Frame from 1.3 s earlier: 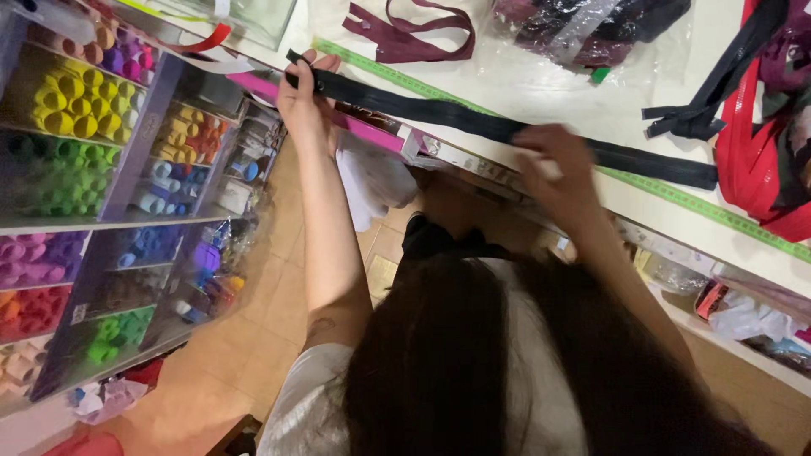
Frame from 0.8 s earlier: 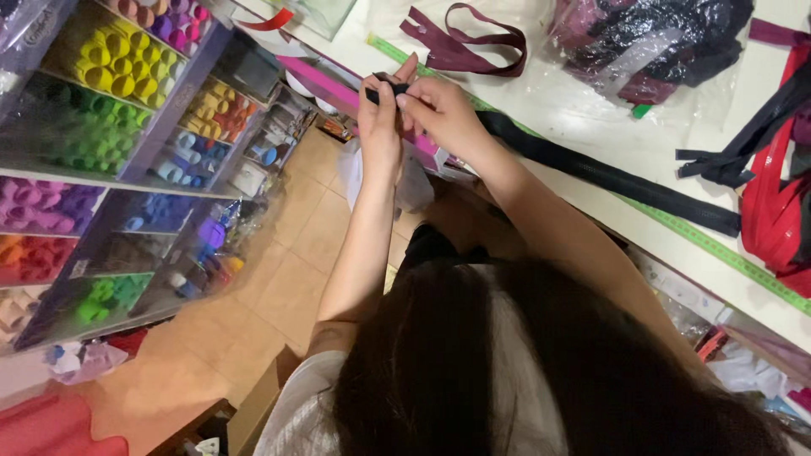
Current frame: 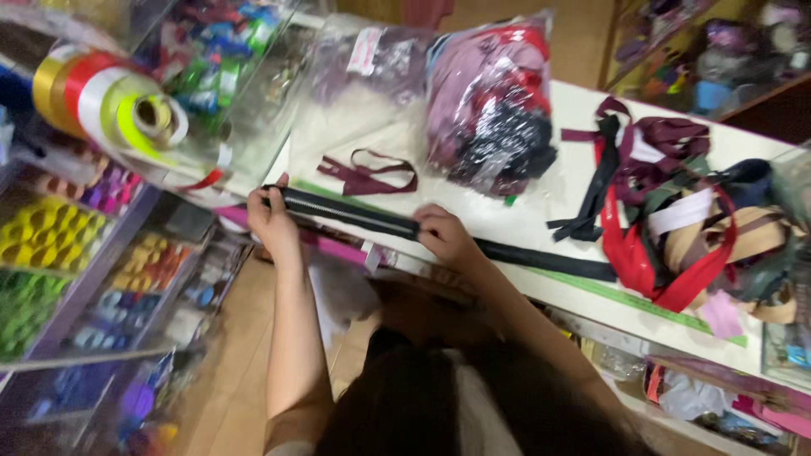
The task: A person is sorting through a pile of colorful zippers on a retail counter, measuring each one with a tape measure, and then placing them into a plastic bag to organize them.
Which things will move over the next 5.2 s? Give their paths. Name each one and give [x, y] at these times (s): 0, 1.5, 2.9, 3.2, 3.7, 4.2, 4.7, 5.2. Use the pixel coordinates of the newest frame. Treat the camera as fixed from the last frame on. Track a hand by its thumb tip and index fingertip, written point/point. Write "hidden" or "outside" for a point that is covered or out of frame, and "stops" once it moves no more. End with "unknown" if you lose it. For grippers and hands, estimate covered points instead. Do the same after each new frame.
black zipper: [433, 234] [451, 231] [458, 256] [461, 257] [435, 251] [454, 244] [437, 244] [457, 239]
left hand: [275, 187]/[276, 196] [452, 252]/[451, 256] [300, 195]/[299, 187] [294, 198]/[302, 191] [278, 193]/[270, 198] unknown
right hand: [417, 232]/[424, 238] [489, 282]/[484, 278] [603, 311]/[592, 305] [603, 322]/[601, 311] [611, 320]/[615, 306] [606, 312]/[611, 298] [455, 272]/[457, 258] [474, 255]/[473, 257]

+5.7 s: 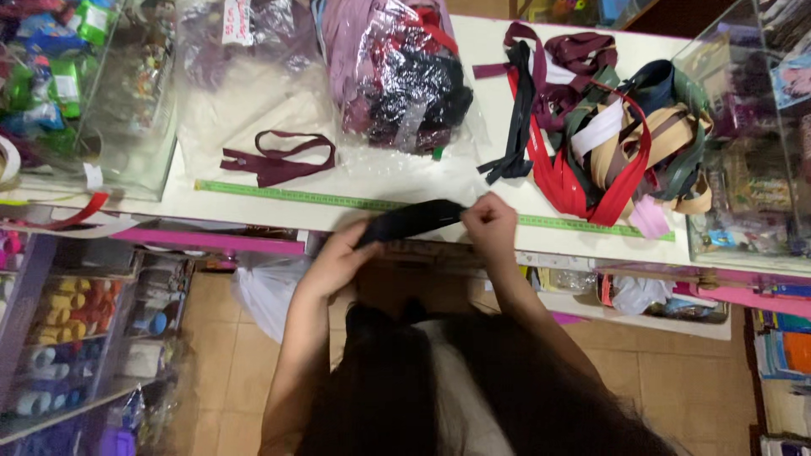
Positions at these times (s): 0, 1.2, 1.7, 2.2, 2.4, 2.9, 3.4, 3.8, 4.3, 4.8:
black zipper: [412, 220] [364, 176] [343, 29] hidden hidden hidden hidden hidden hidden hidden
black zipper: [517, 120] [517, 120] [517, 120] [517, 120] [521, 119] [463, 194] [349, 238] [328, 237] [381, 208] [378, 212]
clear plastic bag of assorted zippers: [399, 76] [396, 72] [399, 63] [406, 126] stops
left hand: [382, 243]/[391, 234] [335, 158]/[331, 154] [339, 170]/[339, 181] [384, 195]/[370, 197] [437, 203]/[438, 195] [462, 194]/[440, 155] [324, 212]/[327, 210] [163, 218]/[169, 211] [190, 193]/[196, 185] [194, 210]/[209, 199]
right hand: [467, 213]/[473, 217] [377, 160]/[372, 143] [326, 68]/[329, 32] [485, 186]/[482, 164] [498, 183]/[493, 167] [460, 172]/[472, 171] [344, 241]/[341, 206] [450, 252]/[451, 247] [532, 185]/[532, 169] [250, 220]/[241, 197]

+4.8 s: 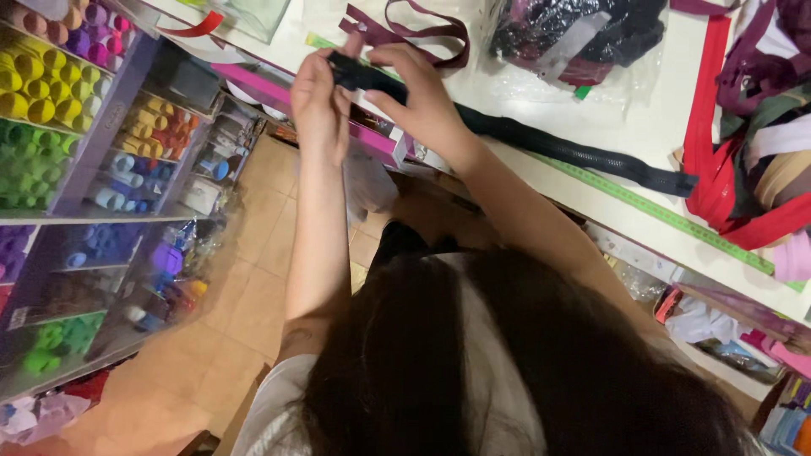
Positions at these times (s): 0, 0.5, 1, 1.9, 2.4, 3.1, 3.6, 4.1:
black zipper: [509, 132] [513, 131] [470, 86] [505, 116] [507, 120] [472, 107] [480, 125] [478, 121]
left hand: [322, 58]/[340, 52] [345, 74]/[325, 59] [286, 44]/[278, 33] [308, 78]/[288, 44] [317, 47]/[327, 40] [287, 25]/[289, 19] [336, 35]/[310, 28] [539, 153]/[541, 150]
right hand: [373, 91]/[372, 62] [368, 76]/[368, 67] [647, 109]/[645, 72] [304, 70]/[325, 94] [340, 66]/[341, 83] [534, 119]/[546, 143] [604, 164]/[608, 179] [563, 175]/[557, 157]

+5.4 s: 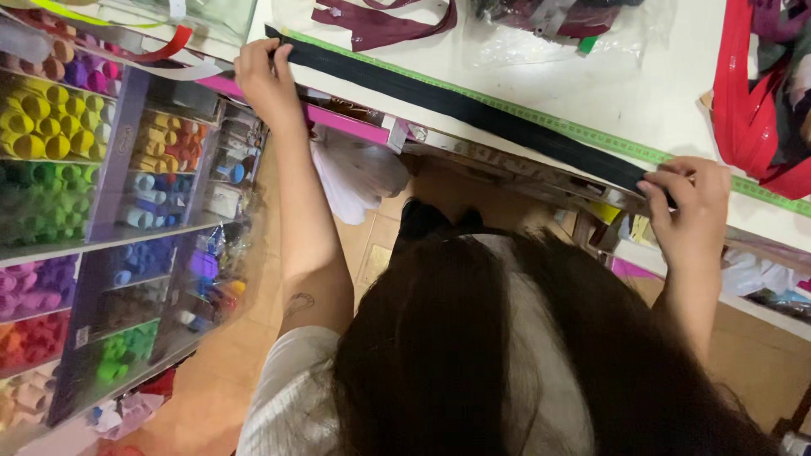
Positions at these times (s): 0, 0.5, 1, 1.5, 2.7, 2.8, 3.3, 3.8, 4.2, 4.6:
black zipper: [466, 110] [480, 124] [480, 120] [469, 122] [508, 109] [506, 111] [474, 102] [520, 88] [532, 86] outside
clear plastic bag of assorted zippers: [558, 19] [558, 19] [558, 19] [558, 19] [558, 19] [558, 19] [558, 19] [558, 19] [558, 19] outside
right hand: [644, 179]/[647, 177] [686, 191]/[691, 184] [694, 187]/[703, 189] [696, 182]/[698, 177] [569, 94]/[576, 90] [578, 99]/[580, 98] [496, 151]/[506, 121] [492, 126]/[502, 110] [543, 74]/[568, 71] outside

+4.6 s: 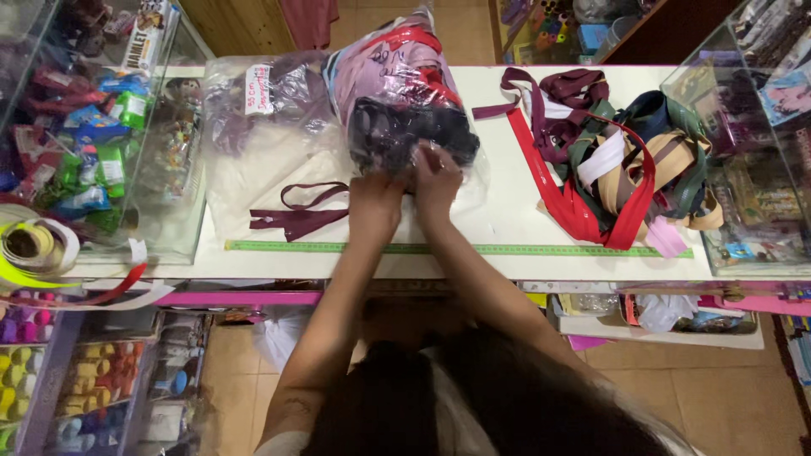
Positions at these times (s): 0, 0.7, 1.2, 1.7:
black zipper: [412, 171] [420, 83] hidden hidden
red zipper: [580, 218] [580, 218] [580, 218] [600, 206]
left hand: [400, 179]/[408, 175] [393, 200]/[410, 185] [441, 226]/[446, 216] [527, 240]/[521, 214]
right hand: [415, 153]/[420, 144] [398, 96]/[420, 79] [516, 205]/[521, 202] [541, 192]/[562, 166]

